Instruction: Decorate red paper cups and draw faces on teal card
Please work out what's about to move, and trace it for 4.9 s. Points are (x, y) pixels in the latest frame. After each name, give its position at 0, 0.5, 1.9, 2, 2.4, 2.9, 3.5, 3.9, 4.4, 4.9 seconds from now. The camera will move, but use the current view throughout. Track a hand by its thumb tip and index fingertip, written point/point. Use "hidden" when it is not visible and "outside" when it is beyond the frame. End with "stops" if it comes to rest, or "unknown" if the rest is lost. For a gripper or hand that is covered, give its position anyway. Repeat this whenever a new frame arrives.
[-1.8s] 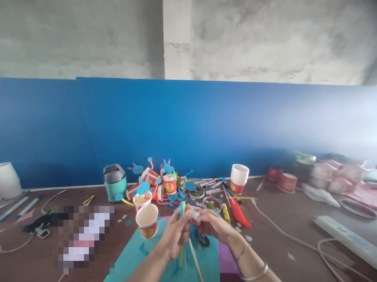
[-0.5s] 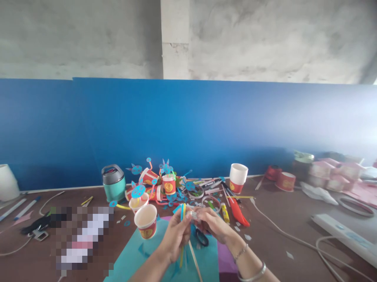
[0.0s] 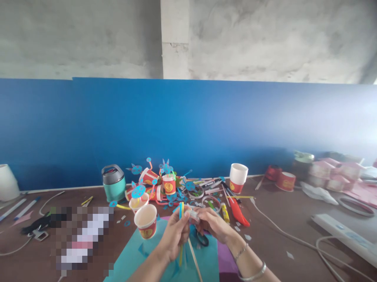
left hand: (190, 212)/(190, 211) (192, 213)/(192, 214) (190, 213)/(191, 211) (190, 213)/(191, 211) (190, 212)/(189, 211) (188, 211)/(187, 211) (193, 217)/(191, 216) (196, 221)/(197, 218) stops
right hand: (197, 214)/(195, 217) (196, 216)/(195, 222) (197, 221)/(194, 221) (197, 220)/(194, 222) (196, 220)/(194, 219) (194, 219)/(193, 222) (200, 218)/(201, 220) (204, 216)/(201, 218) (202, 215)/(199, 219) (200, 211)/(200, 219)

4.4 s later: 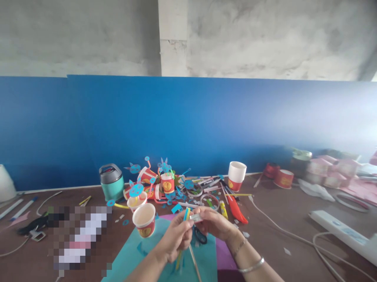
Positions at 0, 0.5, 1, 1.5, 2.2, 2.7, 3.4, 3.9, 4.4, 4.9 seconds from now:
bunch of yellow and blue straws: (186, 222) (185, 222) (185, 221) (185, 221) (185, 221) (184, 220) (177, 215) stops
roll of clear tape: (196, 218) (196, 217) (196, 216) (196, 218) (196, 218) (195, 214) (192, 210) (192, 210) (195, 213) (190, 214)
left hand: (194, 219)/(194, 218) (195, 218)/(193, 217) (193, 215)/(190, 220) (194, 216)/(190, 219) (195, 219)/(194, 218) (193, 212)/(192, 211) (187, 205)/(185, 210) (188, 207)/(185, 215) stops
right hand: (200, 213)/(197, 217) (198, 209)/(199, 217) (199, 208)/(197, 215) (198, 210)/(200, 220) (198, 209)/(198, 219) (198, 205)/(199, 216) (192, 209)/(191, 209) (191, 210)/(190, 209) (195, 213)/(195, 212) (187, 215)/(185, 212)

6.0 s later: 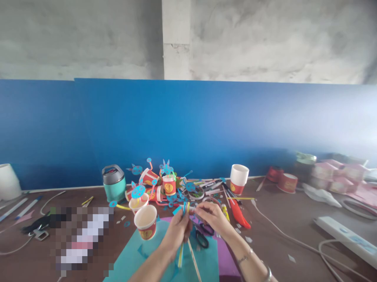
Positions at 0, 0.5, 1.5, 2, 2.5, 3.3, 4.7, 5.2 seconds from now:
bunch of yellow and blue straws: (184, 224) (186, 224) (188, 221) (190, 220) (191, 219) (190, 222) (187, 210) (187, 208)
roll of clear tape: (201, 216) (201, 217) (199, 222) (199, 222) (200, 222) (200, 225) (197, 215) (197, 216)
left hand: (192, 209)/(193, 216) (195, 211)/(195, 223) (195, 213)/(194, 223) (196, 218)/(197, 222) (198, 217)/(198, 224) (193, 224)/(196, 216) (182, 215)/(185, 214) (183, 210)/(183, 216)
right hand: (195, 208)/(195, 215) (194, 208)/(195, 215) (192, 211)/(193, 218) (191, 210)/(194, 218) (193, 210)/(194, 211) (194, 208)/(201, 218) (191, 215)/(191, 203) (195, 219)/(193, 210)

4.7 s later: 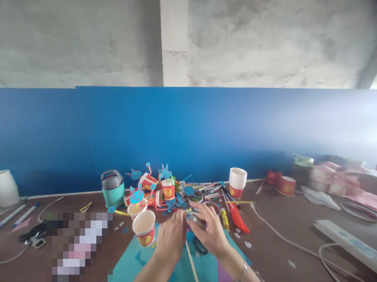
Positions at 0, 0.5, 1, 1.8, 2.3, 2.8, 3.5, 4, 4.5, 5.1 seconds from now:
bunch of yellow and blue straws: (186, 215) (185, 213) (184, 211) (183, 213) (182, 215) (182, 227) (186, 224) (187, 219) (184, 217) (179, 235)
left hand: (181, 220)/(184, 219) (181, 215)/(182, 221) (182, 212)/(185, 220) (186, 209)/(188, 216) (189, 210)/(189, 216) (192, 211)/(192, 217) (191, 214)/(189, 215) (190, 213)/(191, 215) (186, 211)/(187, 219) (191, 211)/(188, 216)
right hand: (190, 220)/(189, 207) (193, 224)/(191, 214) (192, 219)/(191, 210) (194, 218)/(193, 206) (193, 221)/(190, 208) (196, 215)/(194, 203) (194, 216)/(192, 219) (192, 216)/(191, 216) (191, 216)/(190, 210) (192, 216)/(190, 217)

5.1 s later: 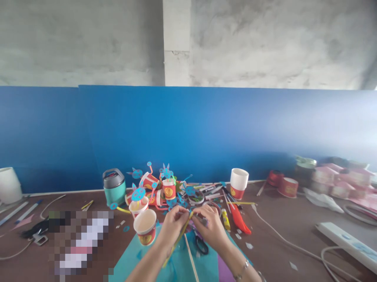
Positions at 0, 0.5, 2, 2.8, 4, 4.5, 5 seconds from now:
bunch of yellow and blue straws: (180, 235) (186, 218) (174, 220) (171, 224) (177, 206) (188, 234) (177, 236)
roll of clear tape: (199, 221) (197, 222) (181, 236) (180, 241) (187, 227) (188, 214) (186, 210)
black-handled scissors: (201, 244) (201, 244) (204, 233) (210, 235) (213, 222) (207, 215) (206, 212)
left hand: (192, 211)/(189, 216) (189, 210)/(190, 213) (183, 222)/(186, 225) (181, 224)/(185, 226) (182, 208)/(185, 203) (185, 209)/(182, 208) (181, 206)/(181, 206)
right hand: (193, 216)/(191, 217) (194, 221)/(190, 216) (213, 241)/(202, 232) (213, 246)/(200, 233) (210, 230)/(201, 222) (206, 220)/(200, 210) (206, 215)/(200, 203)

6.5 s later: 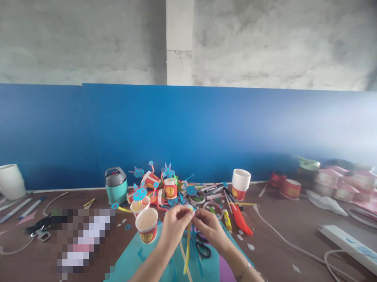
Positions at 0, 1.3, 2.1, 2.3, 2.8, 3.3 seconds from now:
bunch of yellow and blue straws: (188, 239) (199, 241) (201, 231) (204, 235) (194, 219) (185, 212)
left hand: (194, 211)/(193, 213) (194, 213)/(195, 216) (200, 222)/(203, 213) (199, 222)/(202, 219) (192, 209)/(194, 217) (187, 204)/(192, 209)
right hand: (190, 217)/(194, 225) (195, 216)/(198, 221) (200, 208)/(198, 212) (199, 211)/(197, 213) (192, 218)/(194, 228) (192, 224)/(193, 222)

